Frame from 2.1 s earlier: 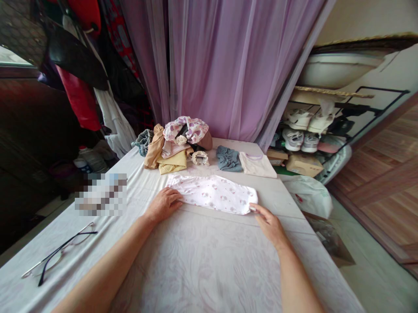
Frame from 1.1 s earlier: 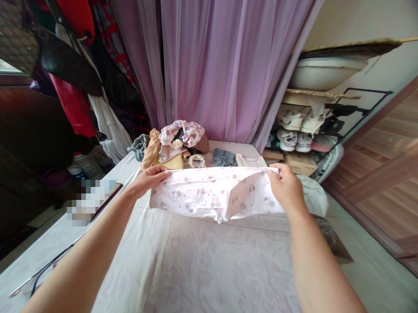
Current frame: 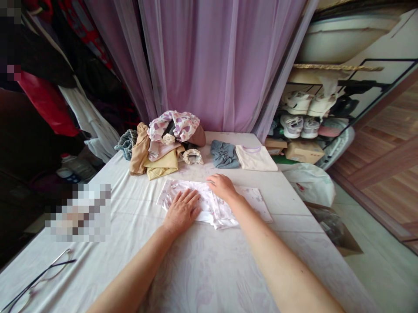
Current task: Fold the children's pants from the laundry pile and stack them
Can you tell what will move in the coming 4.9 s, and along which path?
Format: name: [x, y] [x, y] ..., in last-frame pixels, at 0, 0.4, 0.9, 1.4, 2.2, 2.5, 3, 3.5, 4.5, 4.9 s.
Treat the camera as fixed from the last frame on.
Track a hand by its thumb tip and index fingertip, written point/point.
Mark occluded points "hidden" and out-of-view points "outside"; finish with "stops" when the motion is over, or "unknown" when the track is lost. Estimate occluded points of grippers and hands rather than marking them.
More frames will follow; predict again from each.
left hand: [198, 208]/[200, 196] [199, 208]/[202, 196] [196, 207]/[194, 193] [194, 208]/[192, 195] [194, 207]/[192, 194] [195, 207]/[192, 194] [194, 208]/[191, 195] [193, 208]/[192, 196] [204, 214]/[208, 205] [191, 220]/[192, 214]
right hand: [209, 183]/[206, 181] [203, 180]/[203, 183] [193, 183]/[196, 185] [197, 183]/[197, 187] [195, 180]/[196, 182] [196, 180]/[197, 182] [198, 184]/[197, 186] [218, 184]/[215, 184] [219, 189]/[215, 190] [218, 229]/[215, 224]

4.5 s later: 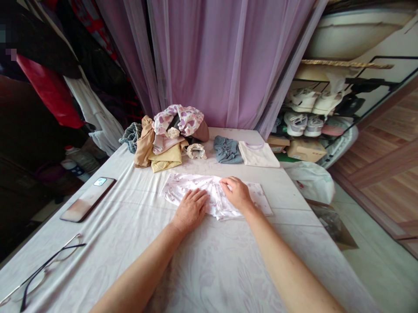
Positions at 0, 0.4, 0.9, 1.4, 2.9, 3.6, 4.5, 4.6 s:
left hand: [207, 206]/[210, 197] [194, 212]/[195, 206] [193, 205]/[193, 207] [192, 206]/[191, 209] [177, 187]/[168, 183] [182, 186]/[183, 176] [175, 175]/[169, 174] [174, 173]/[169, 170]
right hand: [222, 183]/[218, 184] [220, 220]/[217, 215] [218, 217]/[219, 217] [222, 222]/[221, 226] [219, 221]/[215, 219] [216, 225]/[213, 224] stops

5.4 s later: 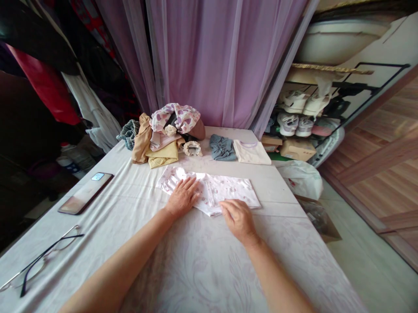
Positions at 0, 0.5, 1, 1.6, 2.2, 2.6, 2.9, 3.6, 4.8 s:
white pants with pink print: [208, 191] [210, 191] [211, 192] [211, 188] [215, 189] [220, 192] [229, 193] [236, 195] [218, 193]
left hand: [199, 194]/[199, 183] [190, 189]/[187, 176] [197, 189]/[195, 178] [207, 199]/[209, 189] [217, 190]/[210, 192] [232, 177]/[226, 170] [261, 163]/[249, 145] [275, 175]/[276, 171] [218, 191]/[221, 187]
right hand: [225, 206]/[219, 203] [252, 188]/[254, 192] [253, 189]/[255, 185] [216, 205]/[215, 199] [262, 191]/[257, 191] [268, 193]/[260, 194] [256, 198]/[264, 186] [264, 204]/[273, 190] [251, 205]/[251, 197]

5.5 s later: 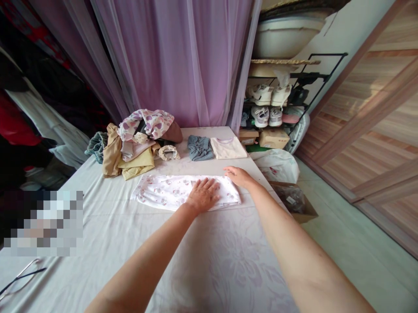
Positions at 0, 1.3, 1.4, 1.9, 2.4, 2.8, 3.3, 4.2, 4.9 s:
left hand: [219, 196]/[218, 185] [221, 198]/[219, 185] [221, 198]/[219, 185] [221, 198]/[220, 185] [209, 191]/[209, 181] [199, 191]/[196, 179] [199, 191]/[197, 180] [193, 195]/[194, 187] [194, 194]/[196, 192]
right hand: [228, 173]/[222, 170] [240, 201]/[235, 191] [238, 199]/[237, 192] [240, 198]/[234, 188] [220, 187]/[222, 178] [223, 187]/[228, 178] [207, 190]/[209, 179] [238, 185]/[241, 178] [237, 185]/[237, 181]

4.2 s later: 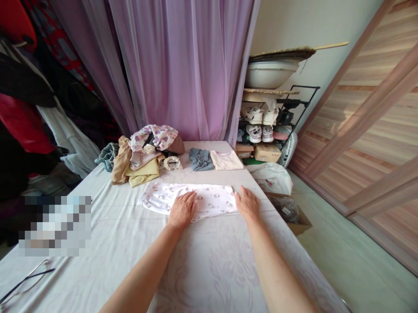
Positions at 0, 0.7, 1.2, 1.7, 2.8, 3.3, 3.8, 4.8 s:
left hand: [195, 201]/[196, 194] [196, 201]/[197, 199] [191, 208]/[193, 203] [160, 216]/[163, 209] [160, 219]/[162, 208] stops
right hand: [236, 193]/[239, 187] [235, 194]/[235, 190] [224, 206]/[223, 200] [226, 205]/[224, 201] [226, 208]/[227, 202] [226, 206]/[228, 202] [226, 206]/[227, 201] [234, 205]/[239, 207]

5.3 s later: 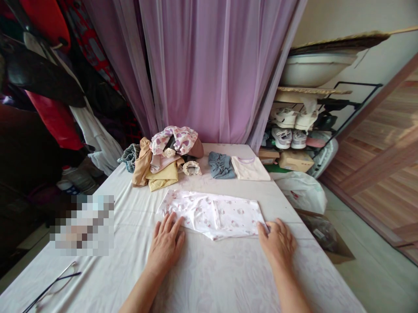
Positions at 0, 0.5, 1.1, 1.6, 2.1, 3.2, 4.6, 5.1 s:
white pants with pink print: [213, 215] [213, 215] [213, 215] [214, 216] [214, 216] [214, 216] [205, 218] [192, 205]
left hand: [180, 233]/[182, 219] [181, 234]/[183, 220] [181, 234]/[182, 220] [182, 234]/[180, 217] [181, 233]/[179, 215] [182, 235]/[179, 218] [221, 200]/[222, 202] [182, 195]/[181, 192]
right hand: [261, 225]/[266, 226] [261, 225]/[267, 228] [264, 227]/[266, 229] [262, 225]/[265, 220] [265, 225]/[267, 219] [263, 226]/[264, 220] [221, 212]/[219, 207] [230, 217]/[228, 216]

